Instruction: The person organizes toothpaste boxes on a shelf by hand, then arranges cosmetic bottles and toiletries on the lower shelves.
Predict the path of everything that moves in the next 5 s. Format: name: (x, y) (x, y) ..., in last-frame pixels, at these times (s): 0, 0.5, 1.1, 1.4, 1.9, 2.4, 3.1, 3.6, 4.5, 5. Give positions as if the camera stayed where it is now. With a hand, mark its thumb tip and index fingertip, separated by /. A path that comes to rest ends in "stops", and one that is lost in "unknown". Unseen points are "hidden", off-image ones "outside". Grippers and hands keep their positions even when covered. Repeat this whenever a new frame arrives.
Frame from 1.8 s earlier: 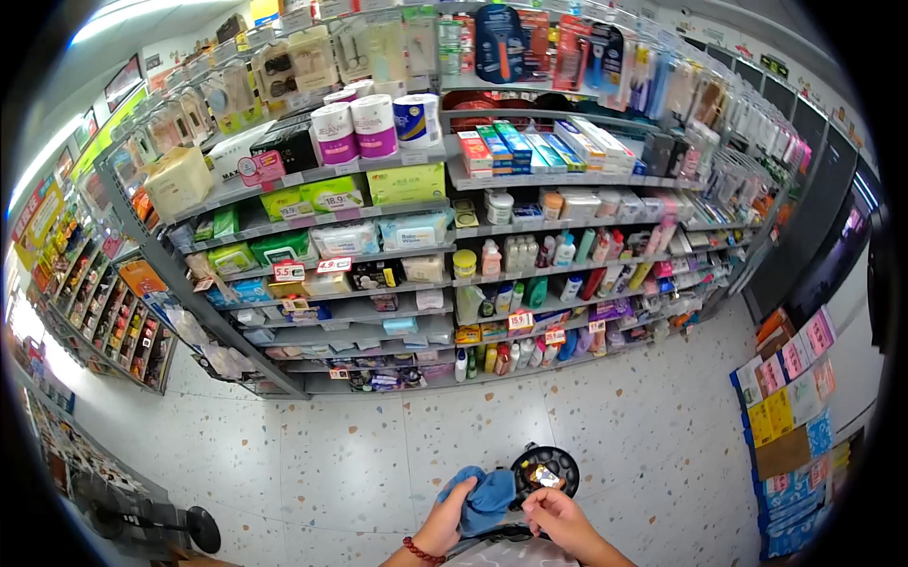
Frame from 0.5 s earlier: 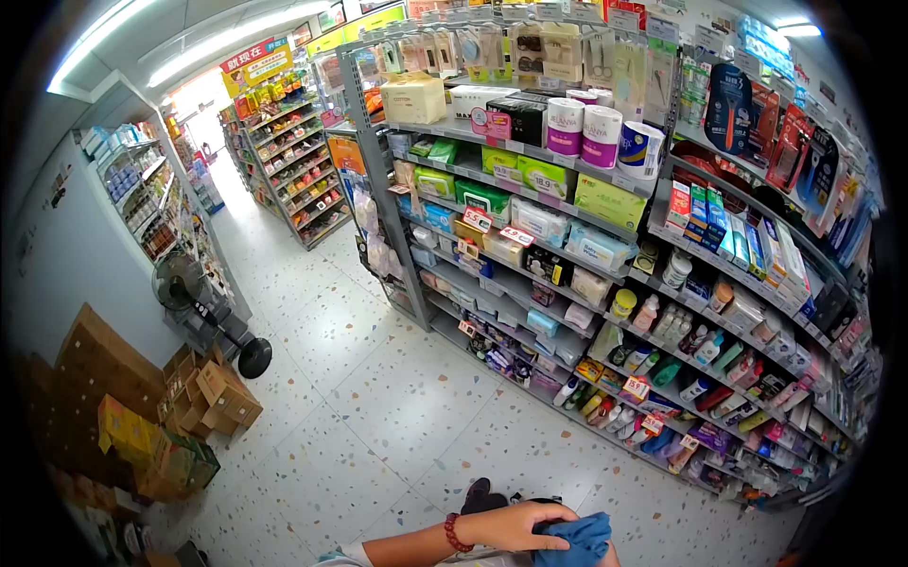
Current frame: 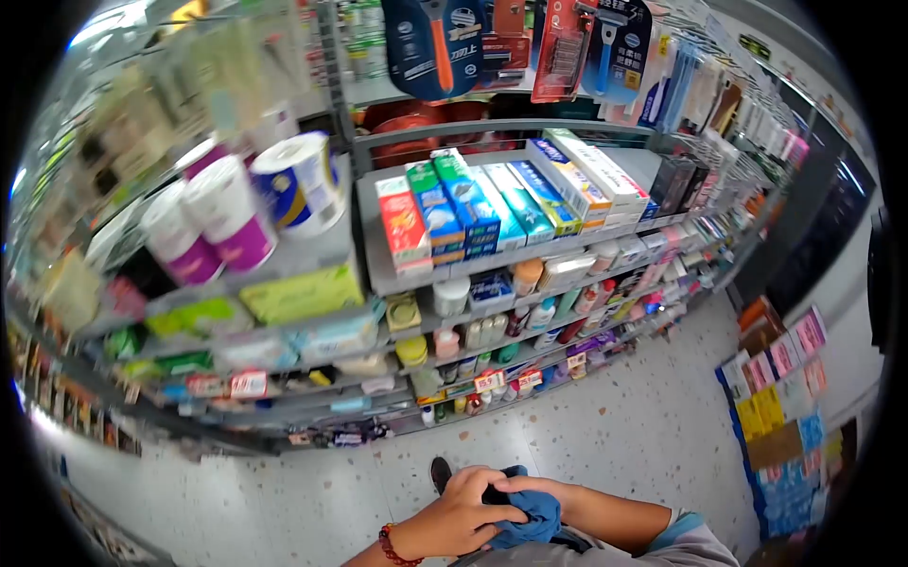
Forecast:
blue cleaning cloth: (528, 516) (505, 425) (556, 365) (559, 357) (531, 364) (529, 372) (539, 374) (547, 371) (559, 365) (561, 365)
left hand: (500, 525)/(524, 516) (393, 271)/(394, 234) (431, 232)/(426, 185) (384, 249)/(369, 210) (411, 323)/(393, 293) (392, 298)/(387, 276) (429, 284)/(433, 260) (462, 262)/(477, 240) (487, 264)/(499, 245) (492, 287)/(501, 257)
right hand: (497, 482)/(467, 502) (492, 406)/(473, 406) (542, 356)/(521, 362) (547, 347)/(530, 355) (517, 353)/(502, 360) (514, 357)/(500, 368) (524, 358)/(510, 368) (533, 354)/(519, 364) (544, 348)/(532, 356) (547, 347)/(535, 357)

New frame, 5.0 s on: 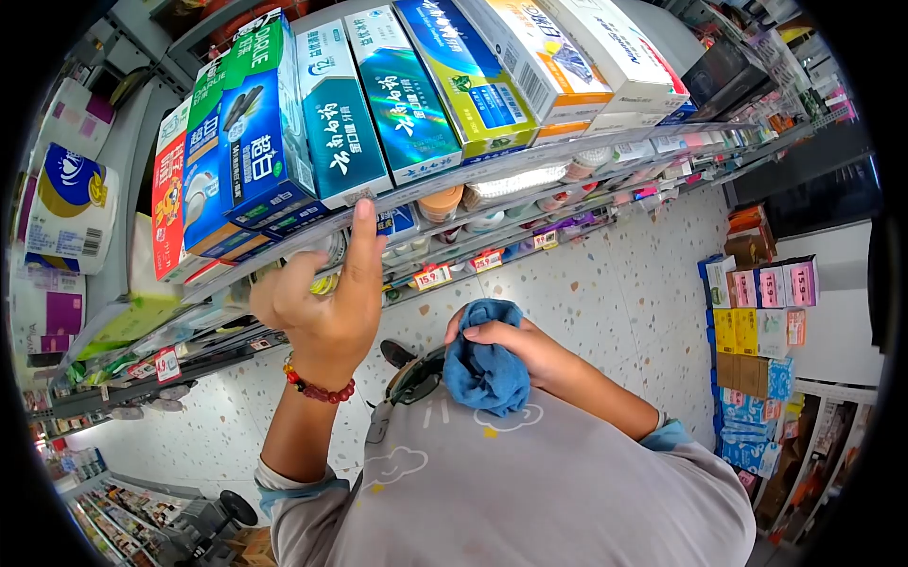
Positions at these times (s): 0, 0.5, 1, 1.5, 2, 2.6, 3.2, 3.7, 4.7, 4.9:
blue cleaning cloth: (487, 360) (490, 362) (494, 361) (506, 362) (531, 355) (609, 327) (616, 321) (646, 305) (647, 197) (586, 261)
left hand: (367, 245)/(363, 210) (421, 233)/(434, 161) (415, 259)/(414, 194) (464, 230)/(466, 152) (541, 200)/(559, 111) (574, 192)/(575, 114) (599, 211)/(619, 140) (637, 227)/(667, 174) (178, 337)/(155, 299) (195, 326)/(171, 290)
right hand: (467, 332)/(451, 339) (470, 335)/(453, 340) (476, 331)/(458, 337) (489, 330)/(468, 336) (517, 324)/(497, 330) (602, 302)/(583, 305) (610, 295)/(593, 298) (639, 306)/(628, 287) (657, 156)/(633, 46) (612, 225)/(575, 100)

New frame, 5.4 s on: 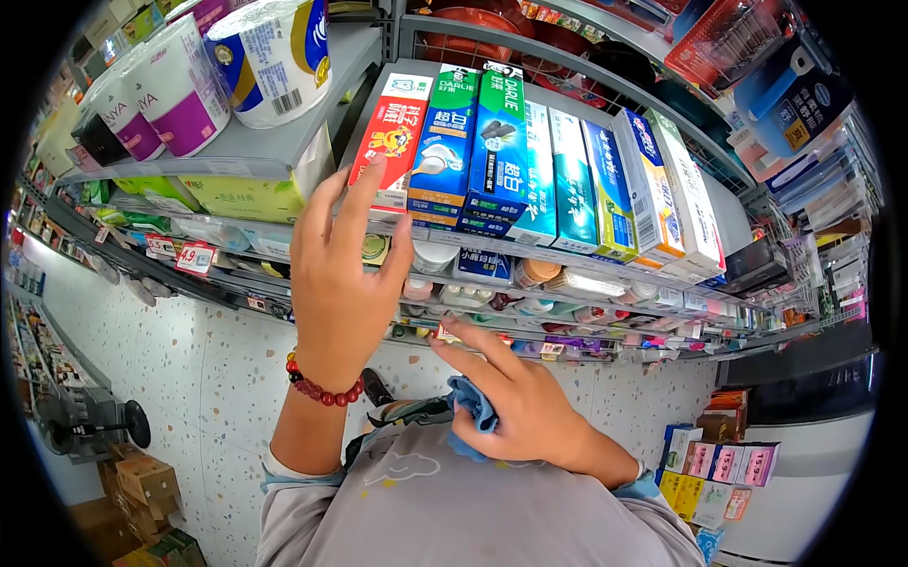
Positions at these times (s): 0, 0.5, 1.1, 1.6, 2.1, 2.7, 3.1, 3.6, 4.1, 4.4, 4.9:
blue cleaning cloth: (472, 415) (481, 431) (487, 437) (483, 434) (479, 425) (388, 374) (416, 397) (443, 368) (454, 360) (448, 355) (451, 348)
red Lion toothpaste box stack: (390, 139) (384, 138) (366, 139) (368, 138) (368, 140) (360, 142) stops
blue-and-orange Darlie toothpaste box stack: (444, 142) (444, 142) (444, 142) (444, 142) (444, 142) (444, 142) (444, 142) (470, 148) (437, 147) (425, 144) (407, 145)
left hand: (400, 225)/(380, 165) (392, 211)/(368, 156) (374, 204)/(332, 160) (373, 204)/(336, 159) (373, 209)/(335, 159) (422, 441)/(365, 288) (431, 409)/(435, 283) (449, 355)/(436, 236) (466, 357)/(436, 227) (462, 350)/(413, 221) (457, 346)/(401, 224)
right hand: (463, 413)/(440, 348) (470, 428)/(454, 372) (476, 432)/(460, 380) (472, 431)/(455, 378) (467, 421)/(453, 370) (359, 398)/(365, 317) (391, 52)/(438, 64) (396, 21)/(455, 73) (394, 21)/(421, 49) (387, 10)/(434, 67) (365, 13)/(420, 69)

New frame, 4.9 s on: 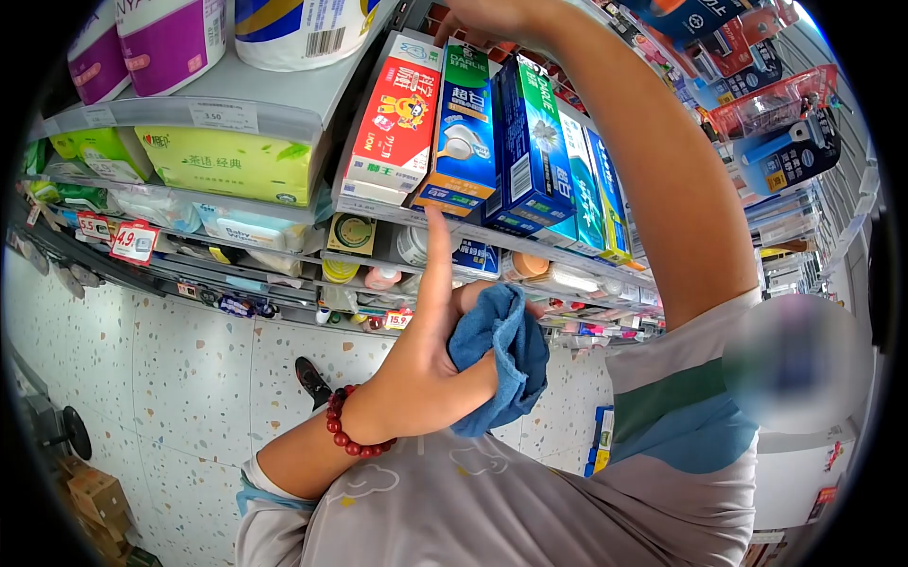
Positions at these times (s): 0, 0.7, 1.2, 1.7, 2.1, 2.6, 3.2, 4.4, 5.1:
blue cleaning cloth: (502, 354) (496, 350) (507, 347) (527, 362) (550, 352) (552, 342) stops
green-and-blue Darlie charcoal toothpaste stack: (535, 142) (535, 142) (535, 142) (535, 142) (535, 142) (537, 141) (527, 141) (515, 143) (514, 139)
left hand: (512, 352)/(431, 214) (514, 352)/(428, 208) (530, 347)/(425, 197) (541, 367)/(491, 238) (557, 353)/(507, 234) (558, 341)/(507, 224) (563, 344)/(507, 226) (550, 338)/(482, 217) (553, 341)/(489, 220)
right hand: outside/(441, 44) (395, 6)/(422, 37) (401, 27)/(444, 39) (465, 1)/(478, 39) (484, 24)/(490, 54) (523, 6)/(498, 18) (511, 9)/(491, 10) (468, 45)/(478, 59) (483, 35)/(482, 56)

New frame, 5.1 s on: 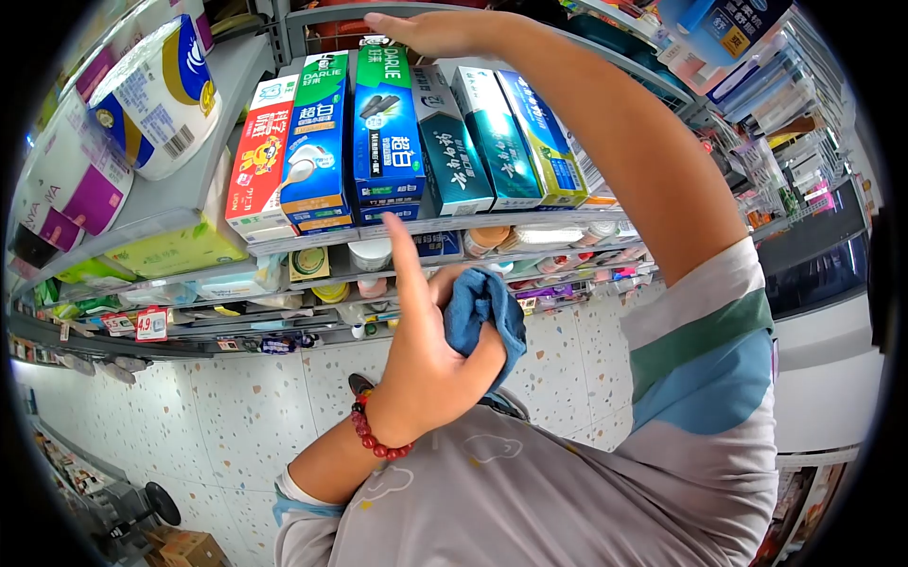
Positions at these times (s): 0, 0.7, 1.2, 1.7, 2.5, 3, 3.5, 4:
blue cleaning cloth: (487, 316) (526, 313) (526, 313) (522, 317) (558, 301) (557, 302) (569, 310) (580, 296)
left hand: (492, 319)/(379, 217) (522, 315)/(433, 211) (521, 316)/(435, 211) (517, 323)/(436, 215) (556, 310)/(482, 211) (553, 309)/(480, 211) (563, 320)/(515, 216) (576, 311)/(533, 210)
right hand: (353, 33)/(379, 47) (415, 80)/(429, 67) (418, 80)/(431, 66) (423, 78)/(438, 61) (443, 82)/(453, 68) (442, 83)/(454, 68) (475, 73)/(484, 64) (486, 80)/(489, 74)

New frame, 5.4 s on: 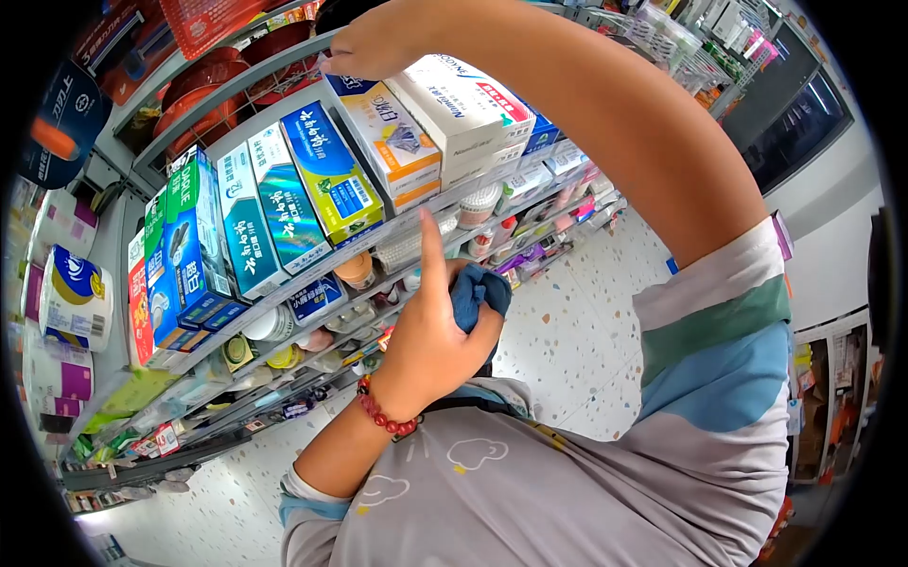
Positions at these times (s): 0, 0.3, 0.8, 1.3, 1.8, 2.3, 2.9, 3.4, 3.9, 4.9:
blue cleaning cloth: (480, 293) (494, 275) (500, 252) (500, 241) (494, 243) (491, 245) (487, 241) (488, 244) (514, 242) (518, 236)
white-and-orange Crest toothpaste box stack: (392, 139) (387, 134) (380, 135) (384, 135) (381, 137) (377, 139) stops
white Namei toothpaste box stack: (451, 113) (451, 113) (451, 113) (451, 113) (451, 113) (451, 113) (451, 113) (451, 113) (433, 110) (432, 106)
left hand: (485, 307)/(415, 211) (499, 292)/(425, 206) (510, 264)/(410, 216) (513, 254)/(412, 208) (509, 249)/(402, 211) (505, 252)/(396, 213) (501, 251)/(395, 205) (497, 257)/(399, 204) (525, 258)/(436, 195) (527, 253)/(458, 178)
right hand: (315, 71)/(339, 56) (260, 80)/(290, 61) (252, 107)/(277, 94) (260, 107)/(273, 92) (253, 109)/(271, 95) (249, 107)/(271, 91) (246, 108)/(273, 91) (249, 87)/(283, 79) (291, 57)/(317, 49) (309, 20)/(347, 23)

